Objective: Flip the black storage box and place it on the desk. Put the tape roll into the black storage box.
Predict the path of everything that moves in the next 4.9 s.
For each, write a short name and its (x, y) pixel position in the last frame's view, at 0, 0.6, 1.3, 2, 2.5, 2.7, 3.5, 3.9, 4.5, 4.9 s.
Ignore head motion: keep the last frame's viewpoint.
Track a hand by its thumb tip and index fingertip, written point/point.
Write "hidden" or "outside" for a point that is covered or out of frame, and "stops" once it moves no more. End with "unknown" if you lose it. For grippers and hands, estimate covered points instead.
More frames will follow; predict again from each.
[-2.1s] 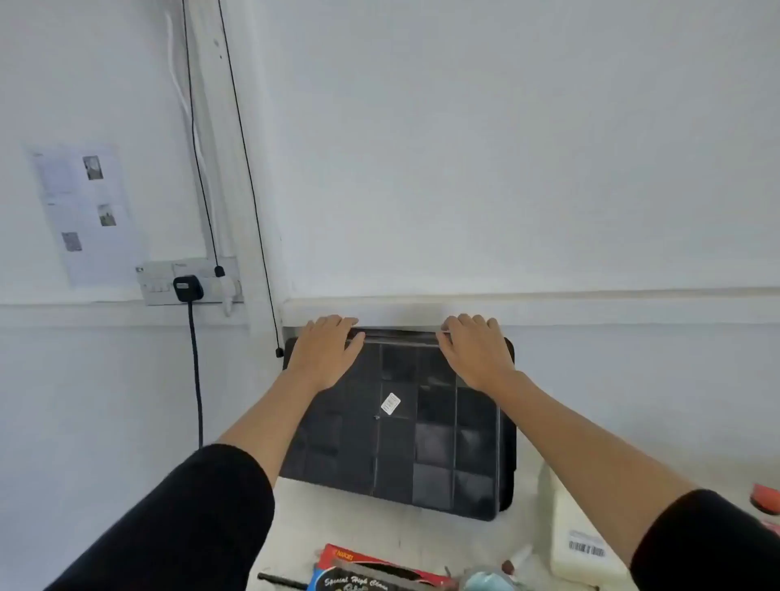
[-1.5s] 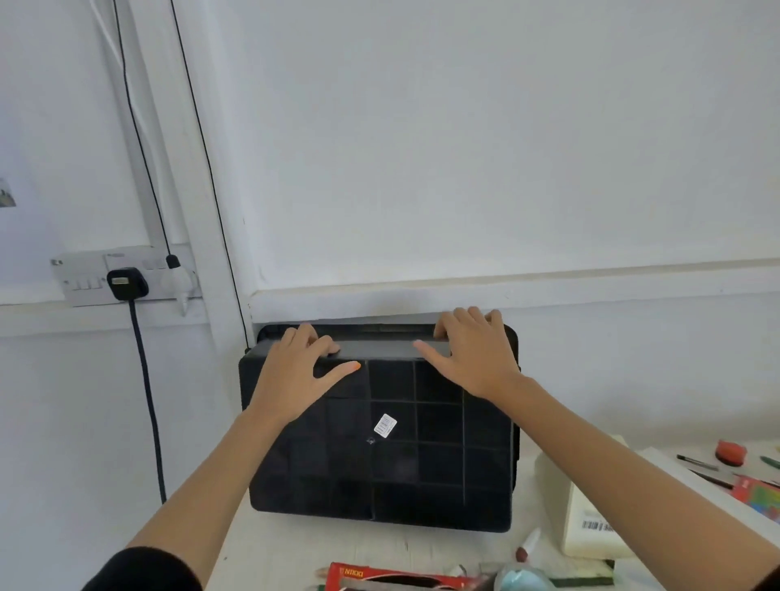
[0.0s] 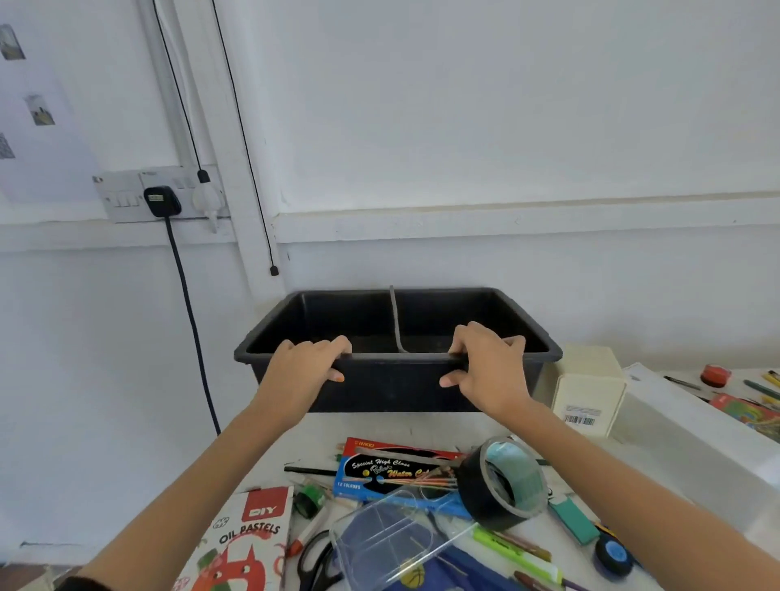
black storage box: (396, 347) (393, 371) (401, 371) stops
black tape roll: (502, 483) (502, 483) (502, 483) (541, 449) outside outside (509, 363) (334, 346) (317, 351) (334, 350)
black tape roll: hidden hidden hidden outside outside outside (612, 393) (420, 347) (364, 346) (367, 350)
left hand: (343, 359)/(350, 345) (334, 423)/(346, 402) (430, 425)/(431, 387) (612, 503)/(541, 392) outside outside (571, 389)/(490, 322) (366, 368)/(324, 314) (336, 371)/(316, 318) (344, 366)/(328, 321)
right hand: (442, 372)/(452, 357) (434, 405)/(436, 398) (444, 393)/(443, 371) (607, 417)/(598, 407) outside outside (602, 419)/(637, 345) (407, 380)/(427, 313) (357, 366)/(360, 316) (362, 368)/(369, 321)

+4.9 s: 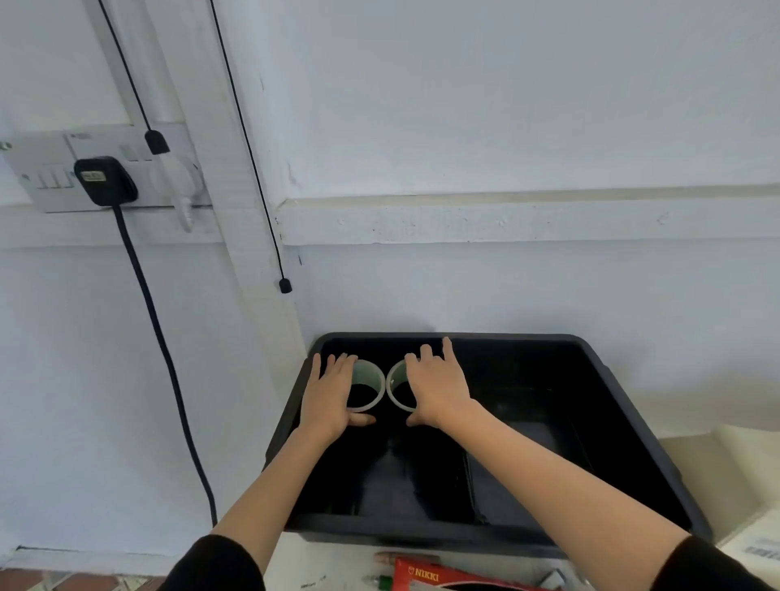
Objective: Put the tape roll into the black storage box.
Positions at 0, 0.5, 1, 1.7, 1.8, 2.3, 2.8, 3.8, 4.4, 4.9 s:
black tape roll: outside outside outside outside outside outside outside outside (448, 417) (339, 429)
black tape roll: outside outside outside outside outside outside outside outside (619, 410) (421, 419)
left hand: (377, 414)/(354, 347) (370, 414)/(369, 353) (372, 396)/(372, 338) outside outside outside outside outside (514, 445)/(418, 372) (376, 464)/(327, 388)
right hand: (404, 419)/(410, 349) (405, 410)/(404, 354) (405, 382)/(402, 351) outside outside outside outside outside (594, 457)/(638, 350) (405, 468)/(422, 370)

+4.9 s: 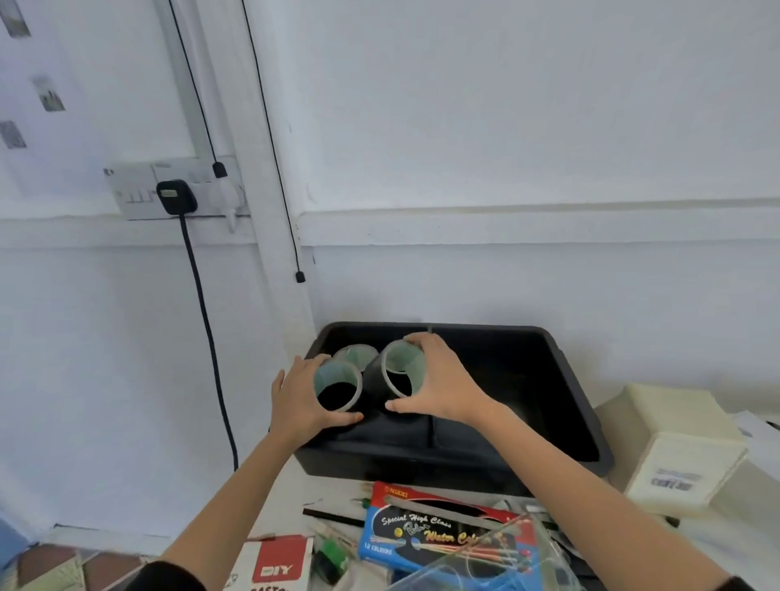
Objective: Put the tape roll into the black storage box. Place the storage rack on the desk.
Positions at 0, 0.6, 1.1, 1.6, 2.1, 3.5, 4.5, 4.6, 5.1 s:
black tape roll: (338, 386) (346, 404) stops
black tape roll: (397, 372) (393, 389) (396, 399) (391, 399) (389, 396) (400, 396) stops
cream storage rack: (670, 446) (670, 446) (670, 446) (670, 446) (670, 446) (682, 394) (621, 400) (633, 404) (626, 406)
white storage rack: (753, 469) (753, 469) (753, 469) (753, 469) (753, 469) (753, 469) (753, 469) (753, 469) outside
left hand: (364, 410)/(330, 354) (357, 433)/(351, 368) (352, 431)/(345, 363) (358, 434)/(355, 362) (352, 436)/(357, 363) (674, 394)/(676, 385) (623, 447)/(612, 448) (646, 442)/(633, 435) (769, 473)/(740, 452)
right hand: (382, 404)/(400, 338) (400, 412)/(393, 355) (408, 423)/(382, 364) (400, 421)/(389, 363) (387, 418)/(391, 363) (715, 423)/(727, 394) (659, 451)/(654, 443) (679, 452)/(664, 426) outside

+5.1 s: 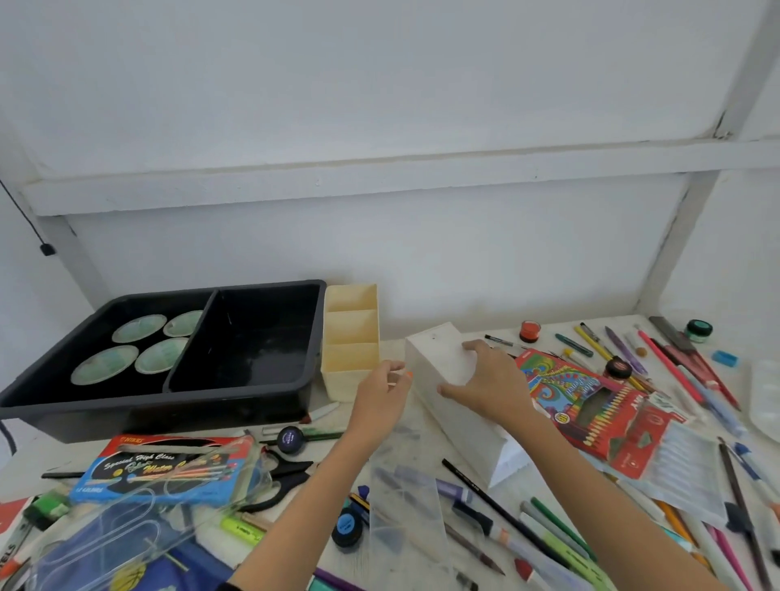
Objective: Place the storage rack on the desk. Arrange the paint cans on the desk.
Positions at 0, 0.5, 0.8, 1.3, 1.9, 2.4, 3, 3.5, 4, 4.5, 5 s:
white storage rack: (463, 396) (434, 323) (430, 301) (418, 321) (404, 321) stops
clear plastic tray: (408, 512) (408, 512) (408, 512) (408, 512) (408, 512) (408, 512) (408, 512) (408, 512) (397, 528) (406, 516) (484, 495)
left hand: (409, 367)/(407, 356) (412, 302)/(402, 291) (430, 285)/(419, 290) (414, 286)/(384, 256) (397, 320)/(385, 272) (385, 318)/(370, 268) (358, 388)/(367, 378) (351, 436)/(358, 412) (367, 431)/(368, 405) (380, 406)/(388, 390) (367, 394)/(378, 376)
right hand: (438, 383)/(466, 340) (445, 303)/(454, 282) (402, 346)/(470, 265) (426, 368)/(446, 292) (431, 354)/(428, 298) (431, 354)/(421, 308) (415, 398)/(420, 367) (400, 544)/(420, 513) outside/(422, 547) outside/(425, 539) (652, 510)/(626, 494)

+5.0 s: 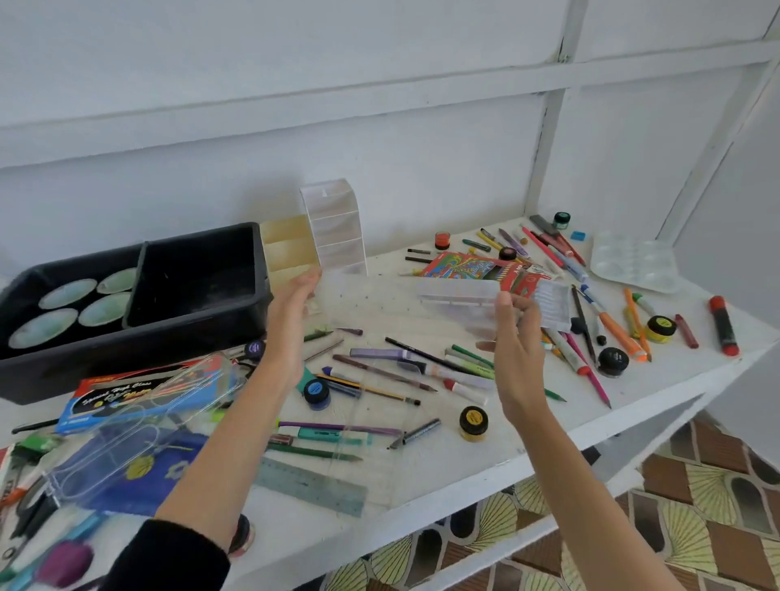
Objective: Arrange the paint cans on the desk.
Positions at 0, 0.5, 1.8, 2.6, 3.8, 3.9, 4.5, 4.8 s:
clear plastic tray: (408, 311) (463, 366) (515, 421) (556, 438) stops
ochre paint pot: (473, 423) (473, 423) (473, 423) (453, 384) (527, 394) stops
white paint pot: (512, 354) (512, 354) (512, 354) (511, 348) (549, 384) (549, 384) (558, 383) (558, 383)
left hand: (316, 275)/(322, 266) (429, 369)/(400, 345) (477, 448)/(424, 422) (463, 370)/(445, 363) (536, 408)/(521, 377) (534, 407)/(520, 375) (566, 367)/(552, 339) (633, 366)/(612, 331)
right hand: (508, 294)/(498, 297) (576, 323)/(565, 331) (572, 428)/(561, 365) (505, 354)/(494, 329) (555, 391)/(530, 360) (555, 391)/(533, 358) (621, 361)/(605, 348) (673, 355)/(662, 346)

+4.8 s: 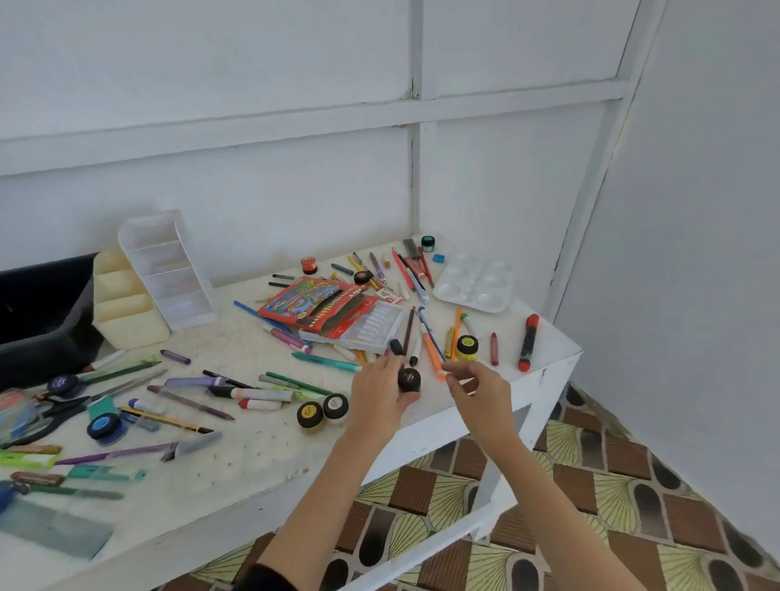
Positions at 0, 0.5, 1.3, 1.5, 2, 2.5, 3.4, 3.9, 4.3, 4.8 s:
black paint pot: (408, 380) (428, 362) (324, 417) (314, 436) (310, 433) (313, 436) (317, 436) (317, 438) (317, 438) hidden
yellow paint pot: (467, 347) (471, 345) (371, 403) (352, 422) (344, 425) (338, 429) (337, 430) (345, 430) (345, 430) hidden
left hand: (419, 386)/(406, 352) (443, 366)/(426, 348) (343, 421)/(320, 398) (331, 439)/(311, 416) (328, 438)/(312, 416) (325, 438)/(322, 426) (303, 430)/(308, 416) (86, 508)/(96, 482) outside outside
right hand: (451, 374)/(442, 365) (468, 350)/(473, 330) (359, 412)/(363, 387) (340, 432)/(344, 404) (336, 440)/(330, 418) (339, 432)/(324, 417) (337, 419)/(326, 408) (160, 477)/(134, 484) (23, 517)/outside outside

